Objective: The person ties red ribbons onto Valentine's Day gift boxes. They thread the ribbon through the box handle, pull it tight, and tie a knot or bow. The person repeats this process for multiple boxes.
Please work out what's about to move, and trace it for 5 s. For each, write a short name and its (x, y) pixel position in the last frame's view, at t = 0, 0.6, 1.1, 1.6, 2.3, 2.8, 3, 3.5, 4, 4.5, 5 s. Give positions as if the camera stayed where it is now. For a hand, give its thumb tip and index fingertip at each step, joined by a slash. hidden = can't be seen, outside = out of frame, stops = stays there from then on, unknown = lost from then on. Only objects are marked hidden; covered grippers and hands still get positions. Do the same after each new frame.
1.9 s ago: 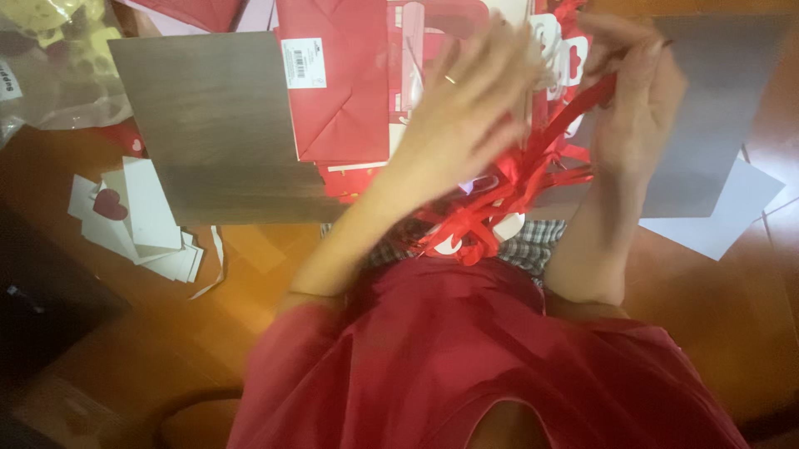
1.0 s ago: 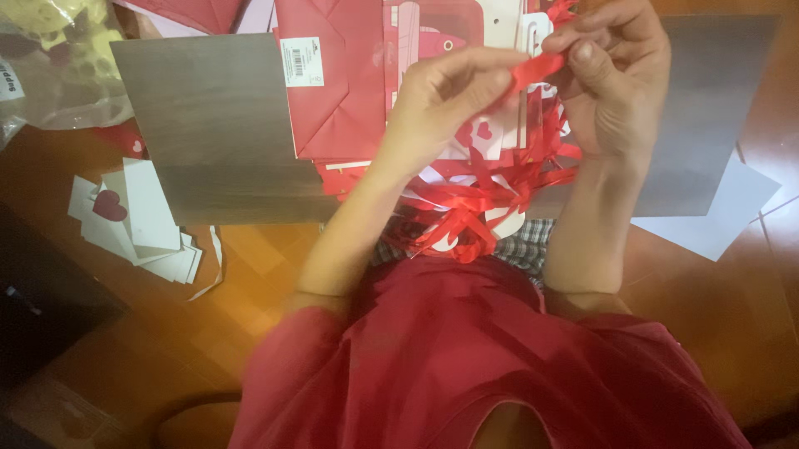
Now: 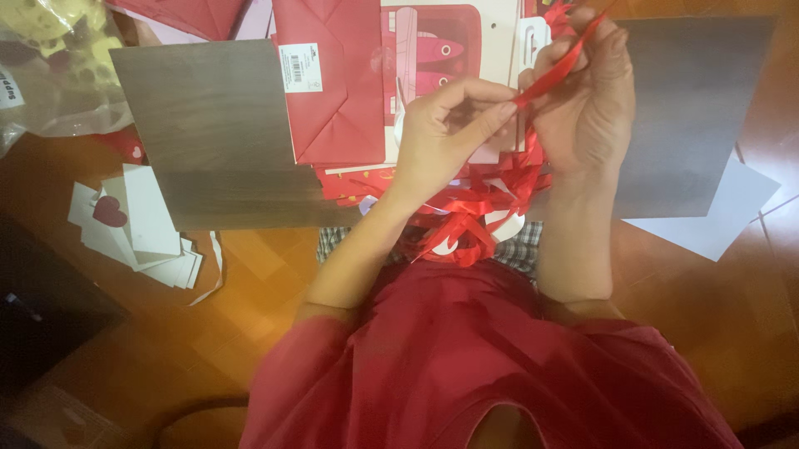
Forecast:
cream and red Valentine gift bag: (397, 75) (397, 75) (397, 75) (392, 75) (391, 74) (392, 72) (392, 72) (394, 72) (379, 70) (378, 82) (386, 89)
red satin ribbon: (556, 72) (545, 116) (544, 116) (548, 111) (519, 102) (477, 94) (479, 93) (464, 70) (481, 55) (462, 61) (441, 75)
left hand: (507, 112)/(511, 100) (498, 108)/(510, 93) (502, 118)/(478, 75) (478, 112)/(462, 53) (470, 114)/(465, 62) (466, 101)/(464, 80) (467, 100)/(462, 94) (434, 67)/(432, 66) (465, 45)/(458, 44) (439, 20)/(434, 16) (420, 8)/(424, 24)
right hand: (620, 40)/(585, 26) (607, 63)/(583, 70) (547, 73)/(546, 71) (505, 95)/(508, 86) (490, 96)/(496, 96) (483, 99)/(487, 93) (500, 95)/(490, 96) (498, 91)/(500, 63) (489, 95)/(484, 77) (457, 108)/(469, 100) (469, 130)/(472, 131)

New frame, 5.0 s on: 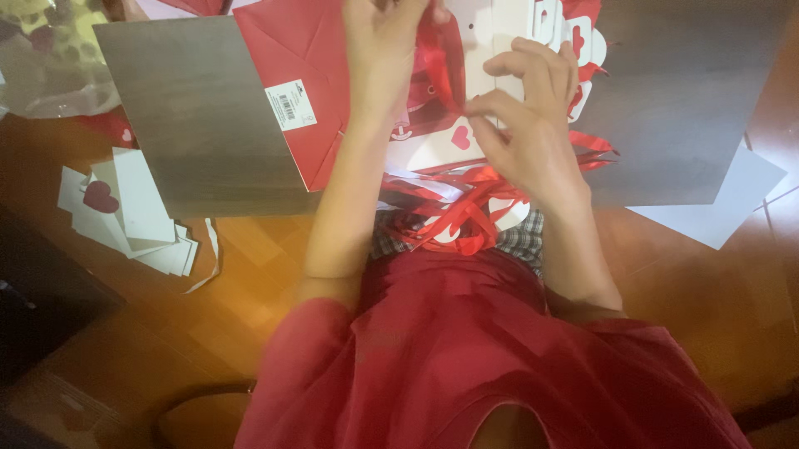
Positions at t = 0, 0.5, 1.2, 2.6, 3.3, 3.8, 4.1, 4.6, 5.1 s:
cream and red Valentine gift bag: (387, 77) (386, 82) (379, 82) (389, 78) (431, 64) (455, 55) (436, 60) (426, 67) (427, 67)
red satin ribbon: (447, 62) (452, 109) (447, 114) (445, 59) (507, 44) (526, 54) (500, 43) (490, 60) (514, 64)
left hand: outside/(429, 6) (451, 25)/(459, 9) (451, 36)/(448, 34) outside (479, 31)/(506, 1) (499, 44)/(521, 8) (478, 50)/(488, 15) (460, 51)/(474, 9) (491, 75)/(488, 21)
right hand: (475, 122)/(478, 123) (506, 107)/(491, 87) (508, 60)/(492, 32) (507, 49)/(497, 39) (560, 29)/(562, 34) (572, 37)/(576, 40) (558, 38)/(560, 33) (564, 24)/(562, 20) outside

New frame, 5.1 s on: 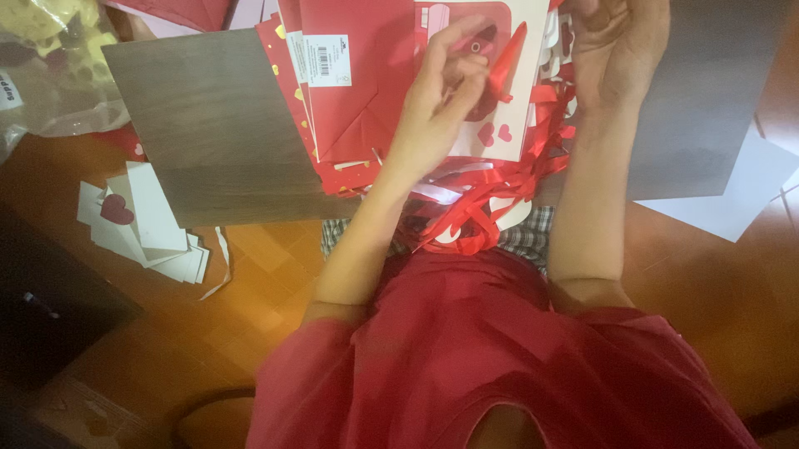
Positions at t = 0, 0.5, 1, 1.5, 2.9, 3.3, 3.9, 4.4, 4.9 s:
cream and red Valentine gift bag: (418, 70) (420, 68) (401, 59) (413, 50) (395, 44) stops
red satin ribbon: (506, 62) (518, 57) (494, 52) (497, 80) hidden hidden hidden hidden hidden
red satin ribbon: hidden hidden hidden hidden hidden hidden (472, 197) (518, 32) (463, 20)
left hand: (481, 74)/(476, 21) (540, 125)/(522, 45) (490, 102)/(487, 48) (480, 136)/(504, 97) (498, 71)/(478, 26) (507, 76)/(472, 16) (492, 83)/(471, 13) (490, 85)/(480, 26) (502, 92)/(479, 63)
right hand: outside (680, 5)/outside (536, 137)/(524, 130) (479, 128)/(483, 100) (510, 82)/(502, 68) (527, 102)/(509, 83) (482, 192)/(483, 179) (540, 62)/(548, 20) (472, 33)/(477, 11)

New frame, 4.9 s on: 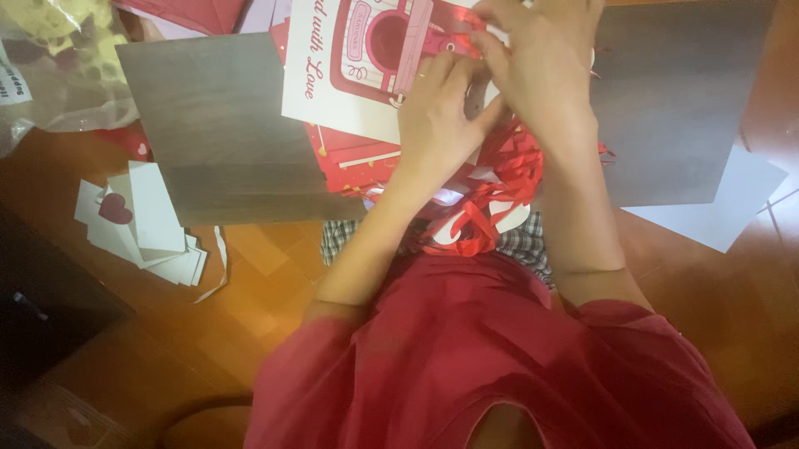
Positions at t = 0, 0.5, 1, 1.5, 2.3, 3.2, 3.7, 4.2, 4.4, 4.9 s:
cream and red Valentine gift bag: (399, 45) (399, 42) (388, 42) (386, 40) (383, 44) (390, 52) stops
red satin ribbon: (469, 25) (454, 48) (579, 61) (535, 69) (482, 93) (460, 59) (458, 39) (461, 48) (464, 72) (458, 88)
left hand: (506, 95)/(484, 67) (501, 109)/(474, 81) (489, 89)/(477, 81) (464, 69)/(467, 63) (453, 97)/(467, 59) (432, 40)/(424, 32) unknown
right hand: (477, 37)/(483, 16) (466, 57)/(464, 32) (591, 27)/(578, 25) (515, 55)/(517, 25) (486, 97)/(496, 93) (493, 77)/(514, 76) (491, 83)/(503, 42) (507, 94)/(483, 84) (507, 91)/(487, 86) (505, 74)/(515, 1)

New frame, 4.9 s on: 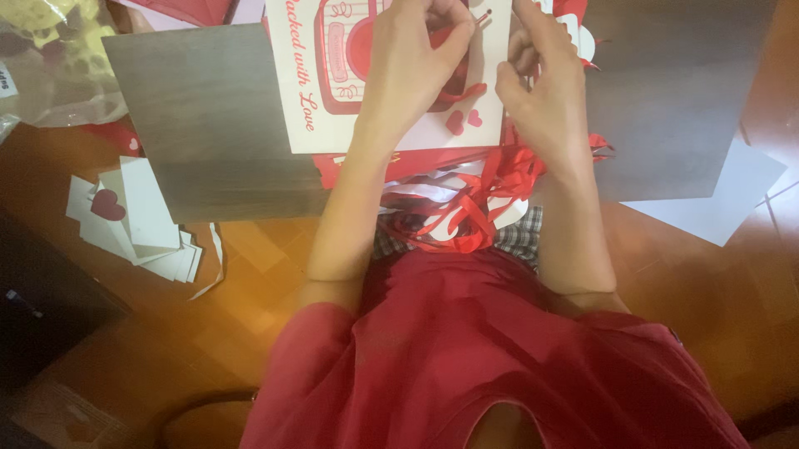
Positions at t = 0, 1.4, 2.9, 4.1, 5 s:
cream and red Valentine gift bag: (390, 52) (400, 66) (399, 79) (364, 75) (221, 117)
red satin ribbon: (457, 87) (483, 64) hidden hidden (286, 113)
left hand: (465, 20)/(459, 15) (468, 2)/(469, 18) (476, 117)/(509, 55) (482, 90)/(474, 8) (526, 57)/outside
right hand: (505, 73)/outside outside (491, 167)/(482, 137) (432, 141)/(464, 43) (580, 87)/(579, 70)

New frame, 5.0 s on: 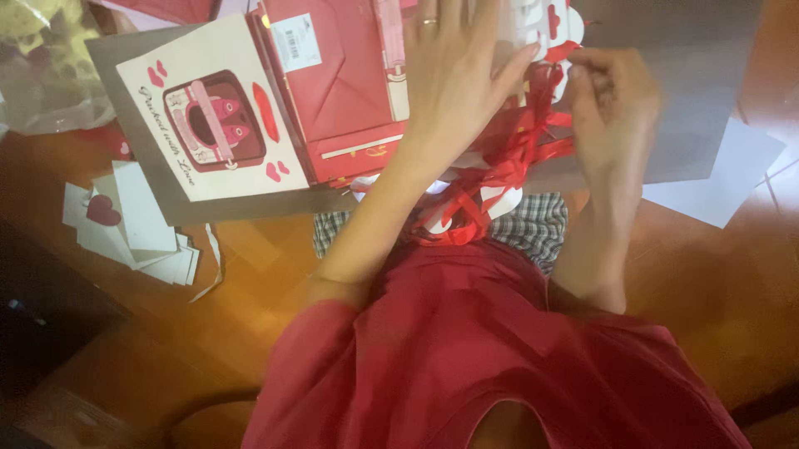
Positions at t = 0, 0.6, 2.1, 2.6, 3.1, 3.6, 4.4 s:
cream and red Valentine gift bag: (387, 50) (380, 49) (390, 32) (390, 32) (391, 31) (389, 35) (384, 66)
red satin ribbon: (547, 81) (561, 89) (517, 32) (482, 15) (453, 22) (450, 36) (444, 34)
left hand: (518, 48)/outside (473, 45)/(458, 8) (461, 41)/(468, 8) (472, 24)/(476, 17) (390, 9)/(406, 12) (401, 2)/(411, 8) outside
right hand: (576, 77)/(574, 59) (620, 23)/(614, 20) (502, 26)/(502, 23) (501, 7)/(505, 16) (511, 18)/(484, 8) (506, 44)/(479, 37) (496, 35)/(484, 23)

